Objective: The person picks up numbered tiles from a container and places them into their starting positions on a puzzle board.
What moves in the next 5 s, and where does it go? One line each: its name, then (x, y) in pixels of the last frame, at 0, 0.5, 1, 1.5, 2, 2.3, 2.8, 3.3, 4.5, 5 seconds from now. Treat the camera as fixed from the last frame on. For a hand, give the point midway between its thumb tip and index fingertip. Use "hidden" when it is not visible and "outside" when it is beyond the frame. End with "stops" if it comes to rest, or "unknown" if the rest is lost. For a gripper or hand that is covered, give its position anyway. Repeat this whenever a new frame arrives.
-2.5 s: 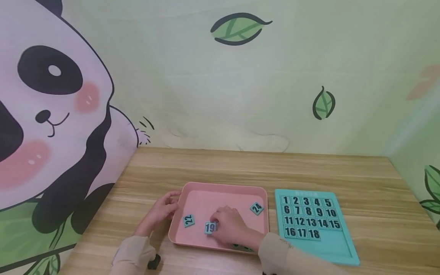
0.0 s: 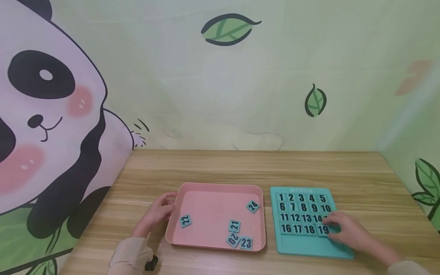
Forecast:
teal number 20 tile: (233, 240) (233, 240) (233, 240) (233, 240) (231, 240) (225, 236) (223, 237) (225, 230) (290, 214) (320, 212)
right hand: (312, 223) (308, 221) (289, 211) (248, 215) (227, 228) (223, 225) (217, 229) (221, 224) (281, 206) (308, 206)

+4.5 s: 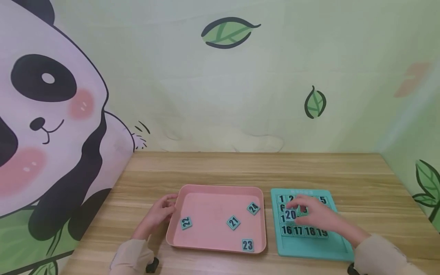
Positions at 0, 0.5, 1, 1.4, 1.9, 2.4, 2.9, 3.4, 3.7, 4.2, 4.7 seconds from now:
teal number 20 tile: (291, 215) (321, 214) (334, 221) (336, 230) stops
right hand: (282, 208) (309, 207) (322, 215) (322, 223) (322, 225) (311, 215) (279, 207) (241, 207) (233, 208) (229, 213) (227, 215)

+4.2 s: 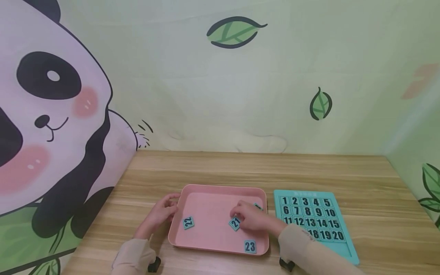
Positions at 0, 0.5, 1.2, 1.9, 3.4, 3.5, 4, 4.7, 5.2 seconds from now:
teal number 21 tile: (235, 224) (233, 222) (257, 218) (290, 231) (292, 244) stops
teal number 23 tile: (250, 247) (250, 247) (250, 247) (250, 247) (250, 247) (250, 247) (250, 246) (248, 235) (247, 234)
right hand: (231, 214) (229, 216) (251, 212) (280, 225) (268, 221) (264, 221) (244, 231) (241, 225) (241, 226)

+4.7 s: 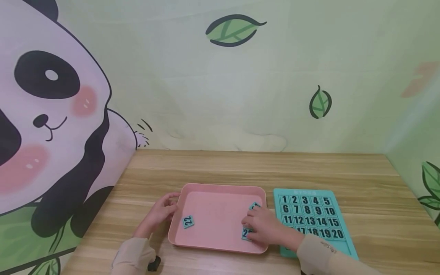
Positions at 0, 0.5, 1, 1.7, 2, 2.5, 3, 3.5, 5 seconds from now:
teal number 23 tile: (247, 234) (247, 233) (256, 223) (295, 219) (303, 225) (305, 240) (304, 243) (305, 242) hidden
right hand: (240, 224) (241, 225) (250, 217) (285, 213) (292, 219) (294, 232) (293, 234) (294, 234) (247, 213)

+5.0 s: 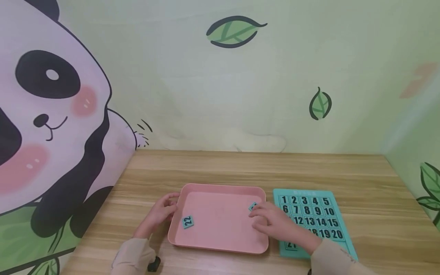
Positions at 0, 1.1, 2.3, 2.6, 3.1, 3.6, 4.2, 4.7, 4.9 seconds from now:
teal number 22 tile: (188, 222) (187, 222) (205, 229) (204, 229) (202, 233) (202, 233) (218, 223) (250, 222) (262, 222)
right hand: (247, 214) (186, 226) (207, 223) (206, 217) (202, 224) (202, 225) (217, 216) (246, 216) (256, 216)

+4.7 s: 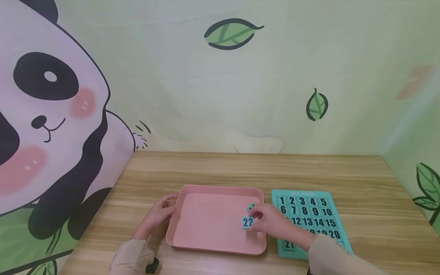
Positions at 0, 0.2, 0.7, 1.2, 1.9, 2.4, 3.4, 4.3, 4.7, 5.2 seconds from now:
teal number 22 tile: (247, 222) (260, 223) (285, 224) (301, 237) (301, 244) stops
teal number 24 tile: (252, 208) (252, 208) (252, 208) (252, 208) (252, 208) (252, 208) (253, 209) (248, 208) (260, 205) (289, 204)
right hand: (244, 216) (254, 217) (276, 217) (291, 229) (290, 237) (277, 216) (246, 204) (242, 205) (253, 200) (279, 200)

